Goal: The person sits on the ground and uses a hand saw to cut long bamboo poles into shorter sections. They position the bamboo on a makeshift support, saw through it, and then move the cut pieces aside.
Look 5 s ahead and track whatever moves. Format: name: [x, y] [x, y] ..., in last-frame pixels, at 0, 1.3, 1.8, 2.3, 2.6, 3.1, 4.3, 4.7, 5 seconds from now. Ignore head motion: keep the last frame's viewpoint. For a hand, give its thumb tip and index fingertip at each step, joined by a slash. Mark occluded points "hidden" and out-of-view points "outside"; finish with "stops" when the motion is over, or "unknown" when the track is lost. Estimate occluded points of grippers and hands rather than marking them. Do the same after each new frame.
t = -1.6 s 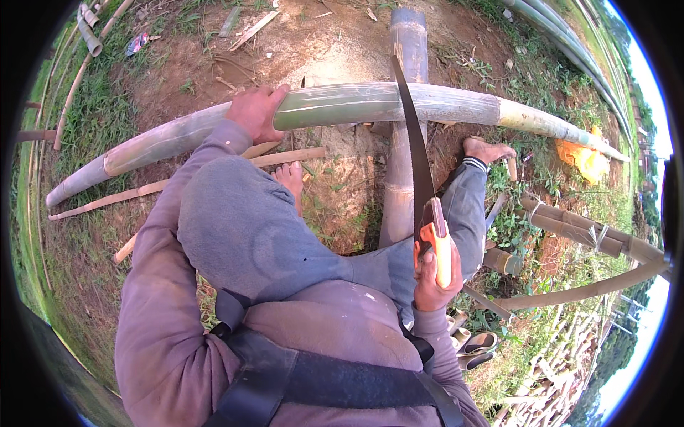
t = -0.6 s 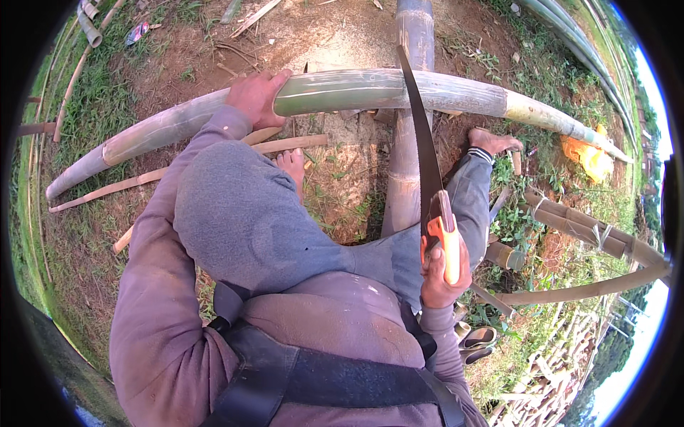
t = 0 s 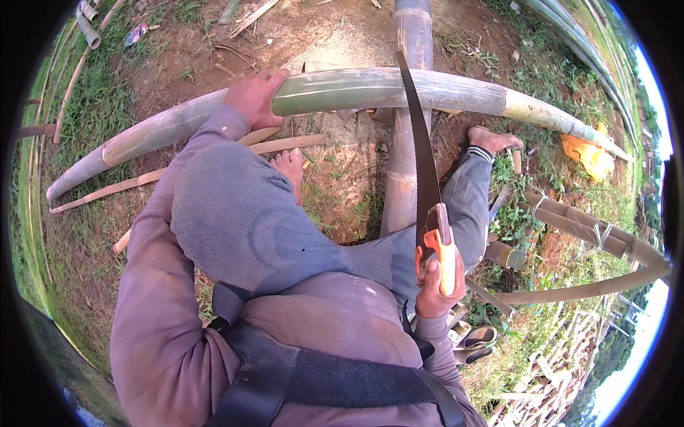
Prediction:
hand saw with orange handle: [427, 181] [420, 89] [418, 81] [417, 76] [429, 180] [424, 164] [428, 183] [415, 88] [416, 124]
long thick bamboo pole: [444, 91] [457, 90] [458, 93] [457, 94] [448, 90] stops
right hand: [432, 247]/[445, 226] [430, 150]/[437, 149] [426, 131]/[432, 132] [427, 126]/[434, 127] [438, 254]/[443, 250] [430, 234]/[436, 232] [433, 256]/[440, 254] [422, 143]/[429, 144] [429, 192]/[436, 192]

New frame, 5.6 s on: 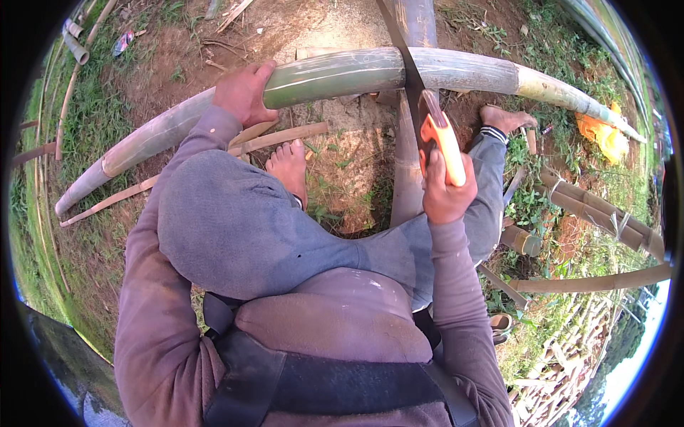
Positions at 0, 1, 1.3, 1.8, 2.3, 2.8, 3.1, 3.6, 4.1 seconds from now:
hand saw with orange handle: [416, 88] [436, 167] [407, 61] [407, 55] [408, 61] [412, 121] [413, 63] [416, 71] [416, 82]
right hand: [435, 156]/[441, 160] [448, 232]/[454, 233] [426, 122]/[434, 124] [420, 113]/[428, 117] [420, 128]/[429, 131] [426, 191]/[434, 191] [409, 113]/[424, 105] [409, 112]/[425, 98] [409, 120]/[426, 104]

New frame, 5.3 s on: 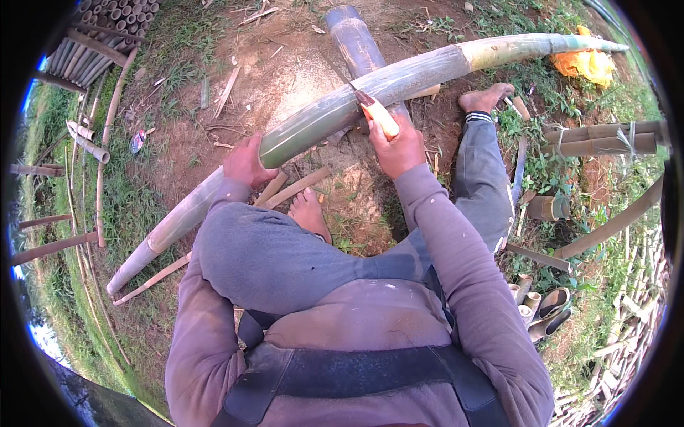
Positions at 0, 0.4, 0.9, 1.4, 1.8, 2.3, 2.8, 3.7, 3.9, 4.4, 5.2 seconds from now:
hand saw with orange handle: [358, 94] [388, 142] [404, 168] [406, 169] [371, 114] [363, 102] [362, 101] [365, 116] [364, 113] [362, 106] [366, 111]
right hand: [374, 129]/[386, 128] [415, 195]/[423, 189] [428, 220]/[436, 215] [433, 228]/[442, 221] [392, 158]/[402, 155] [383, 144]/[394, 143] [379, 142]/[390, 140] [382, 158]/[392, 154] [381, 154]/[391, 149] [378, 142]/[388, 139] [382, 154]/[392, 151]

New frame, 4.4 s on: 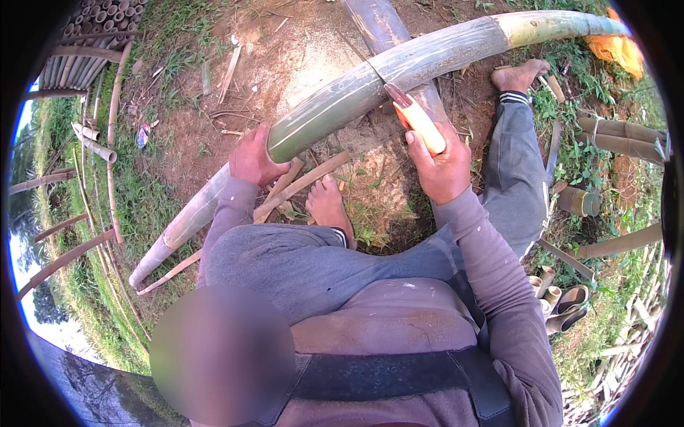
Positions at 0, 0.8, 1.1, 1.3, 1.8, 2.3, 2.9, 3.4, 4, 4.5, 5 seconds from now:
hand saw with orange handle: [387, 85] [385, 94] [384, 95] [384, 94] [399, 113] [431, 134] [406, 114] [362, 126] [268, 122] [248, 149] [248, 149]
long thick bamboo pole: [438, 51] [442, 50] [441, 52] [441, 51] [441, 50] [446, 51] [438, 48] [498, 30] stops
shorter thick bamboo section: hidden hidden hidden hidden hidden hidden hidden [259, 221] [256, 221] [236, 237] [235, 239]
left hand: [287, 162]/[269, 122] [290, 165]/[274, 120] [290, 162]/[273, 121] [289, 163]/[273, 121] [285, 163]/[269, 118] [286, 162]/[269, 117] [283, 164]/[268, 125] [318, 212]/[303, 177] [230, 225]/[239, 246] [225, 232]/[236, 230] [224, 239]/[234, 229]
right hand: [408, 134]/[420, 130] [412, 146]/[423, 141] [414, 141]/[423, 139] [411, 144]/[422, 141] [423, 166]/[434, 162] [432, 179]/[445, 173] [435, 186]/[445, 179] [460, 218]/[470, 196] [366, 145]/[359, 128] [407, 154]/[423, 128] [432, 101]/[441, 103]

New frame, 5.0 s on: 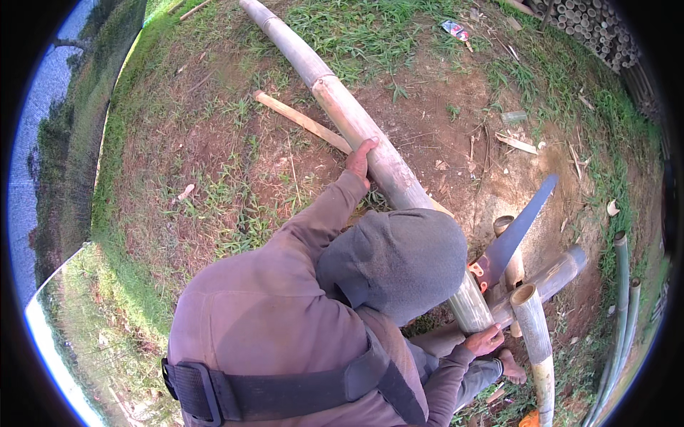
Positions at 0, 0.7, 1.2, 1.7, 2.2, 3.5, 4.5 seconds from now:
hand saw with orange handle: [511, 237] [511, 237] [511, 237] [511, 237] [511, 237] [490, 424] [461, 401]
long thick bamboo pole: [540, 358] [540, 358] [540, 358] [540, 358] [540, 358] [546, 377] [557, 367]
shorter thick bamboo section: [374, 152] [246, 153] [217, 178] [206, 182] hidden hidden hidden
left hand: [374, 140]/[375, 142] [205, 145]/[199, 159] [327, 181]/[311, 155] [292, 192]/[292, 169] [360, 173]/[367, 151] [512, 305]/[548, 295] [510, 275]/[549, 260]
right hand: [500, 324]/[494, 327] [454, 175]/[453, 177] [453, 294]/[467, 283] [436, 304]/[441, 303] [443, 263]/[455, 260] [455, 410]/[458, 420] [514, 391]/[509, 385]

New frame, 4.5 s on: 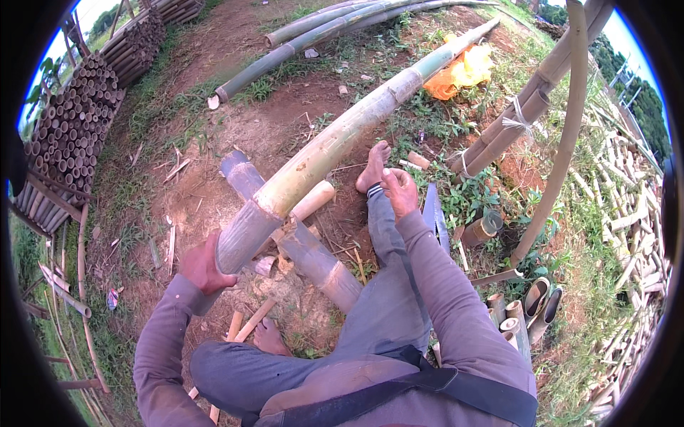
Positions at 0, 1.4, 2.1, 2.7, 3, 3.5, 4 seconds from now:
long thick bamboo pole: [321, 152] [246, 252] [213, 301] [202, 309] stops
long thin bamboo strip: [251, 323] [251, 323] [251, 323] [172, 405] [171, 423] [157, 420] [152, 406]
left hand: [236, 282]/[218, 233] [179, 399]/[177, 357] [155, 378]/[158, 366] [233, 366]/[220, 360] [230, 370]/[223, 366] [215, 369]/[203, 367] [186, 376]/[176, 370]
right hand: [386, 171]/[386, 174] [253, 231]/[254, 228] [334, 166]/[348, 179] [285, 298]/[276, 285] [264, 310]/[246, 299] [264, 311]/[242, 306] [231, 324]/[211, 317]

